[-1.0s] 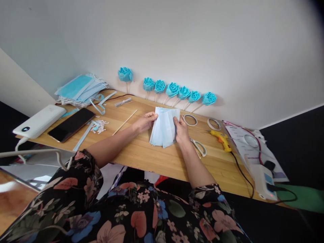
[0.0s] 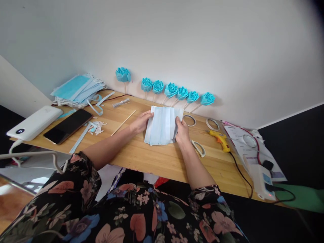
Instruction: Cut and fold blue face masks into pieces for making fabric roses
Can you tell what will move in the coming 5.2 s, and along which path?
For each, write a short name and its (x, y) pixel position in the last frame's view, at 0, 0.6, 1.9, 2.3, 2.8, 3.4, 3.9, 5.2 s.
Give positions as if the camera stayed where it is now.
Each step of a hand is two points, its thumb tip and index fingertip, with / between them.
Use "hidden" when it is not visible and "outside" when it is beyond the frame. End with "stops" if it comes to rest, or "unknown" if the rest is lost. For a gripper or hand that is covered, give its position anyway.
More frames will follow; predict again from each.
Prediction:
stack of light blue face mask pieces: (163, 126) (160, 129) (154, 143) (182, 116) (181, 129) (169, 123) (187, 126) (168, 124)
stack of shorter light blue face mask pieces: hidden (159, 108) (154, 113) (155, 120) (157, 123) (155, 123) (155, 120) hidden
left hand: (156, 114)/(159, 115) (157, 114)/(157, 111) (151, 109)/(149, 112) (151, 108)/(151, 109) (154, 111)/(154, 112) (156, 113)/(154, 115) (153, 111)/(153, 110) (163, 131)/(162, 121)
right hand: (175, 117)/(174, 117) (172, 119)/(172, 117) (156, 132)/(155, 129) (188, 114)/(189, 112) (181, 118)/(179, 117) (175, 118)/(176, 116) (195, 118)/(188, 120) (167, 129)/(169, 124)

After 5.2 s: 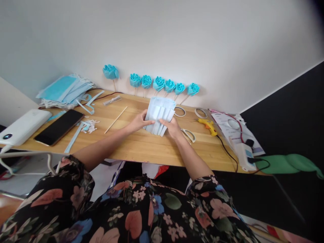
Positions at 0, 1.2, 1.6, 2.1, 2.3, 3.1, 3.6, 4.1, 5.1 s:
stack of light blue face mask pieces: (159, 115) (160, 111) (158, 109) (159, 110) (162, 109) (159, 111) (156, 114) stops
left hand: (155, 123)/(154, 114) (155, 112)/(153, 109) (155, 114)/(152, 112) (154, 116)/(152, 114) (154, 116)/(153, 115) (155, 117)/(152, 115) (156, 116)/(152, 114) (154, 114)/(152, 114) (158, 119)/(155, 115)
right hand: (159, 120)/(160, 116) (161, 115)/(161, 111) (160, 116)/(159, 112) (158, 118)/(158, 119) (160, 117)/(161, 121) (163, 116)/(162, 112) (161, 116)/(161, 110) (161, 118)/(161, 109) (156, 120)/(156, 117)

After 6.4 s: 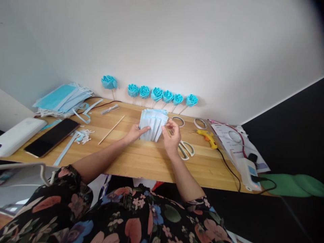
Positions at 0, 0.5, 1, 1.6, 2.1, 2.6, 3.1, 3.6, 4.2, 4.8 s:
left hand: (152, 127)/(149, 129) (153, 129)/(150, 129) (152, 129)/(151, 131) (153, 129)/(151, 130) (153, 130)/(152, 130) (152, 129)/(151, 130) (152, 128)/(150, 128) (151, 127)/(149, 129) (153, 129)/(153, 127) (148, 123)/(149, 122)
right hand: (163, 127)/(167, 121) (159, 128)/(159, 131) (157, 128)/(158, 130) (159, 127)/(162, 131) (161, 126)/(164, 131) (156, 129)/(162, 118) (155, 131)/(155, 128) stops

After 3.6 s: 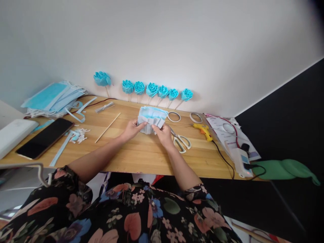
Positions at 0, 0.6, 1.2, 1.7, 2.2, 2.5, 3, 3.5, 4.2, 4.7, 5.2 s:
left hand: (148, 123)/(146, 125) (149, 124)/(149, 123) (145, 118)/(145, 118) (146, 121)/(143, 127) (144, 119)/(146, 120) (145, 120)/(145, 122) (150, 125)/(148, 122) (145, 118)/(142, 122) (149, 126)/(146, 123) (148, 124)/(146, 121) (147, 122)/(145, 123)

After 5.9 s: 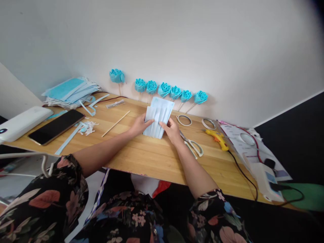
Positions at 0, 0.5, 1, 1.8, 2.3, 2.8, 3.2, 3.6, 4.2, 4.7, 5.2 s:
stack of light blue face mask pieces: (158, 117) (161, 115) (161, 115) (160, 115) (162, 114) (161, 115) (163, 114) (161, 114) (162, 115) (165, 113) (163, 114)
left hand: (154, 120)/(153, 116) (156, 120)/(154, 114) (155, 121)/(153, 122) (154, 117)/(152, 116) (153, 113)/(149, 120) (154, 118)/(153, 119) (153, 114)/(151, 119) (156, 120)/(154, 118) (154, 121)/(152, 122) (154, 116)/(155, 112) (151, 112)/(153, 110)
right hand: (160, 122)/(160, 119) (161, 122)/(161, 120) (159, 124)/(159, 124) (161, 122)/(160, 121) (162, 122)/(161, 125) (160, 124)/(160, 127) (161, 123)/(162, 127) (160, 124)/(161, 127) (161, 123)/(162, 129) (164, 121)/(163, 126) (162, 123)/(162, 125)

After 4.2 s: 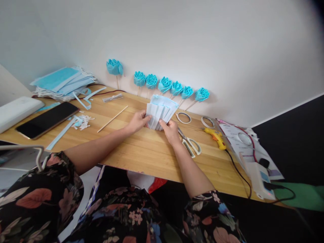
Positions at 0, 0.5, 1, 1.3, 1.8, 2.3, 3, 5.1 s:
left hand: (153, 117)/(151, 118) (153, 112)/(154, 108) (150, 108)/(153, 106) (148, 107)/(152, 106) (149, 108)/(151, 108) (155, 115)/(151, 116) (157, 117)/(154, 117) (150, 112)/(148, 111)
right hand: (160, 120)/(161, 125) (163, 118)/(162, 123) (161, 119)/(161, 122) (161, 119)/(161, 123) (162, 118)/(161, 121) (162, 118)/(161, 121) (164, 116)/(162, 117) (165, 118)/(163, 121)

